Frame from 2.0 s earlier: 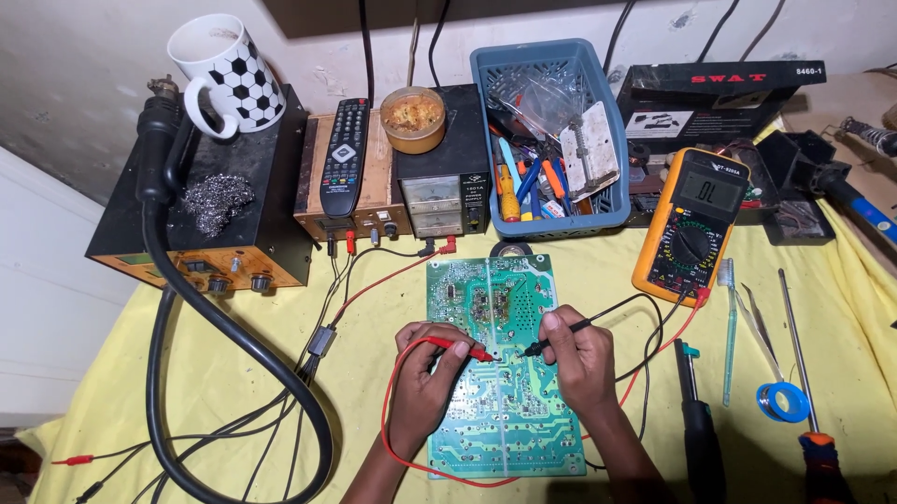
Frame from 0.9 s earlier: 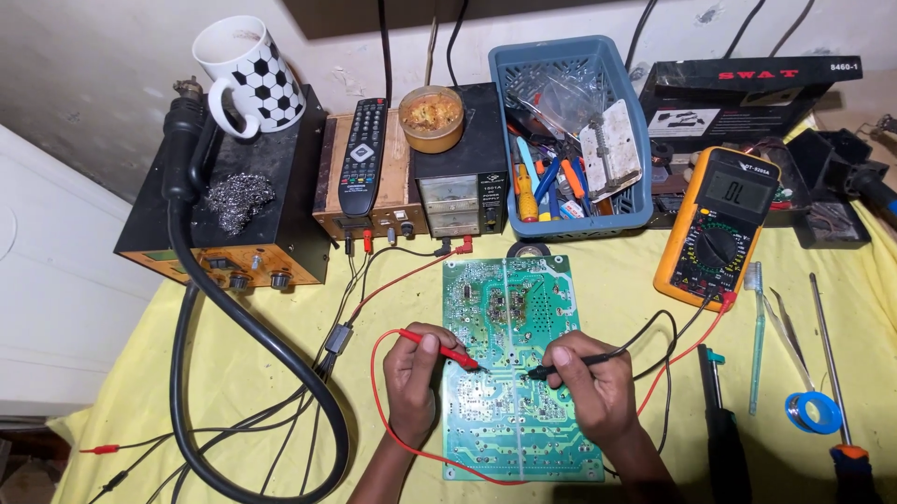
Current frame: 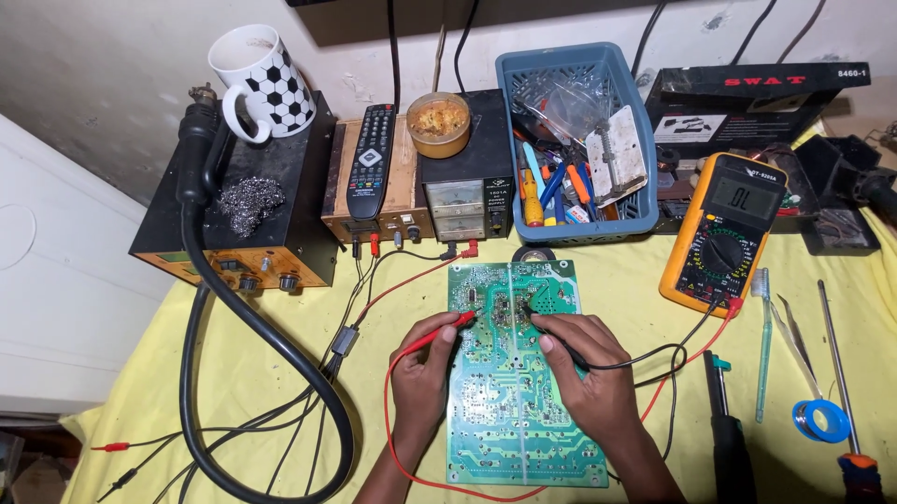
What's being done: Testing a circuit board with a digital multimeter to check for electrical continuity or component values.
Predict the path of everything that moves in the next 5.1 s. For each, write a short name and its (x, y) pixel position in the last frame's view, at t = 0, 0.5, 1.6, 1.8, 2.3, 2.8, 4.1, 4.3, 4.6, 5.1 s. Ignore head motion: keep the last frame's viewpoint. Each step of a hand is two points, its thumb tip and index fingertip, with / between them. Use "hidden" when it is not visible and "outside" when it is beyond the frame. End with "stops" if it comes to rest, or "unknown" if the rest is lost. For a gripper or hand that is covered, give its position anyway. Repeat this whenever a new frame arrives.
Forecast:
red multimeter probe: (440, 332) (459, 335) (458, 330) (433, 328) stops
black multimeter probe: (555, 337) (550, 343) (570, 331) (560, 339) (527, 352) (517, 356) stops
left hand: (451, 330)/(457, 315) (464, 336)/(481, 320) (466, 334)/(479, 313) (432, 325)/(451, 315) (424, 323)/(449, 320) (424, 320)/(452, 322) (432, 323)/(455, 322) stops
right hand: (544, 342)/(534, 318) (543, 342)/(530, 327) (565, 328)/(551, 317) (553, 335)/(541, 323) (521, 362)/(506, 337) (511, 368)/(495, 340) stops

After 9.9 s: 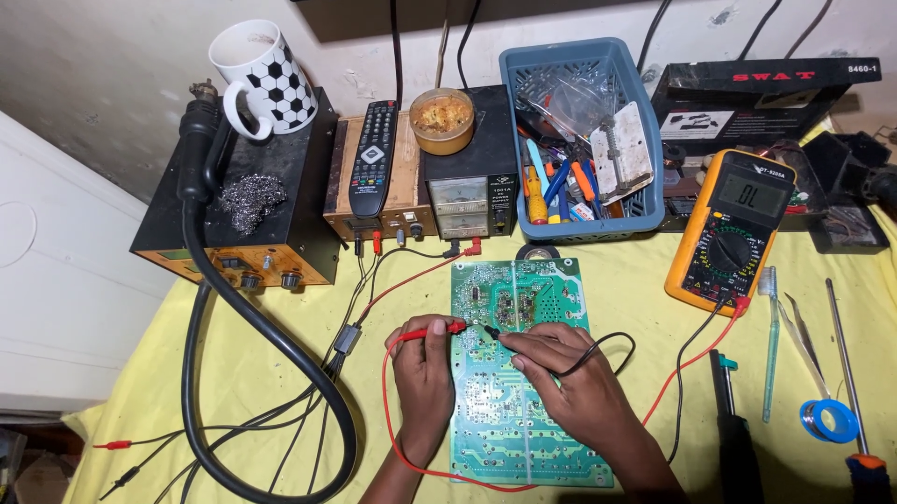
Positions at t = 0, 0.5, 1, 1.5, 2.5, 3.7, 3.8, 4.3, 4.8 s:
left hand: (436, 323)/(461, 323) (444, 325)/(467, 337) stops
right hand: (518, 364)/(502, 336) (525, 366)/(510, 354) stops

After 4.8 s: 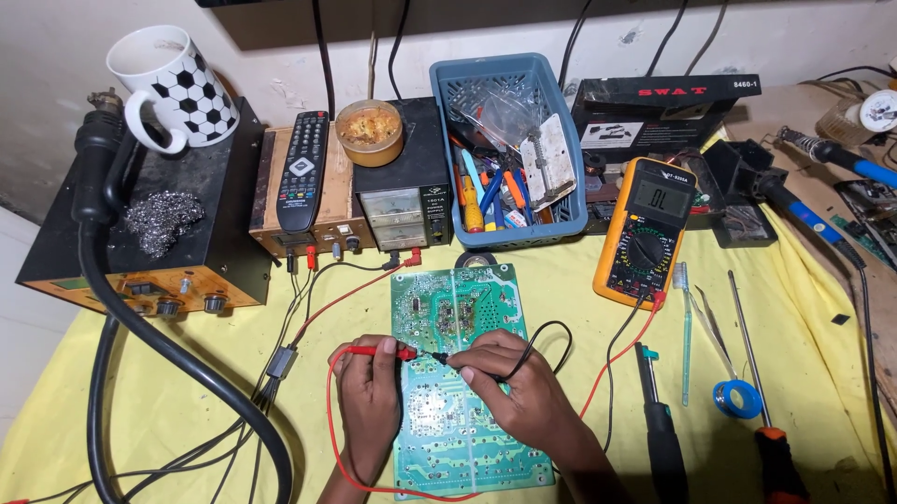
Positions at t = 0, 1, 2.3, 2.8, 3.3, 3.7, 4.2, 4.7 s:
red multimeter probe: (383, 351) (384, 351) (382, 356) (382, 358) (398, 363) (398, 366) (403, 370) (413, 361)
black multimeter probe: (468, 368) (468, 367) (468, 367) (518, 342) (549, 338) (549, 343) stops
left hand: (386, 342)/(410, 353) (387, 341)/(409, 352) (381, 344)/(402, 357) (383, 347)/(409, 359) (403, 356)/(420, 358) (401, 361)/(420, 358) (417, 363)/(426, 357) (431, 367)/(430, 349)
right hand: (466, 370)/(448, 362) (466, 369)/(450, 361) (467, 369)/(451, 362) (503, 337)/(495, 335) (556, 316)/(534, 343) (557, 315)/(533, 347) (564, 313)/(539, 346) (561, 320)/(537, 345)

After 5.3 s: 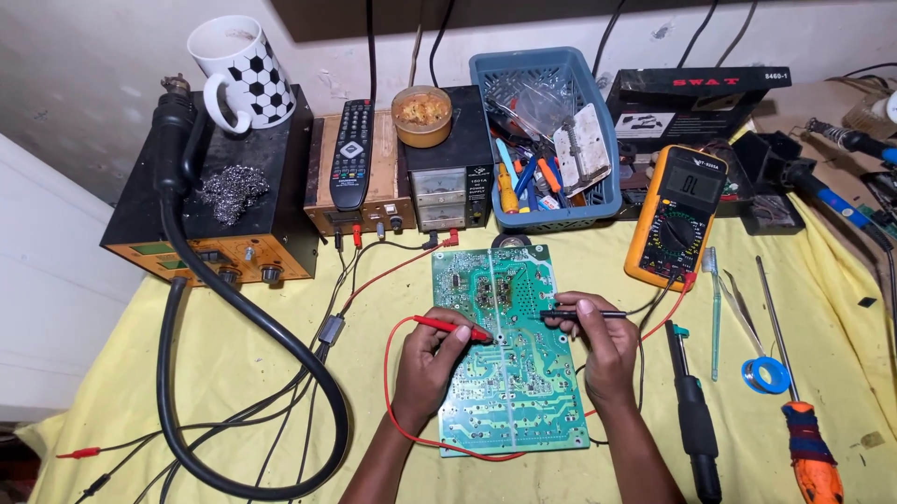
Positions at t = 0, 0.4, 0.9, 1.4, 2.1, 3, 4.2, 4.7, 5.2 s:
red multimeter probe: (454, 329) (469, 346) (480, 353) (484, 356) stops
black multimeter probe: (580, 314) (589, 405) (563, 425) stops
left hand: (466, 328)/(471, 330) (485, 344)/(499, 356) (496, 354)/(505, 364) (507, 362)/(505, 369) stops
right hand: (584, 301)/(556, 300) (559, 401)/(558, 388) (536, 410)/(537, 406) stops

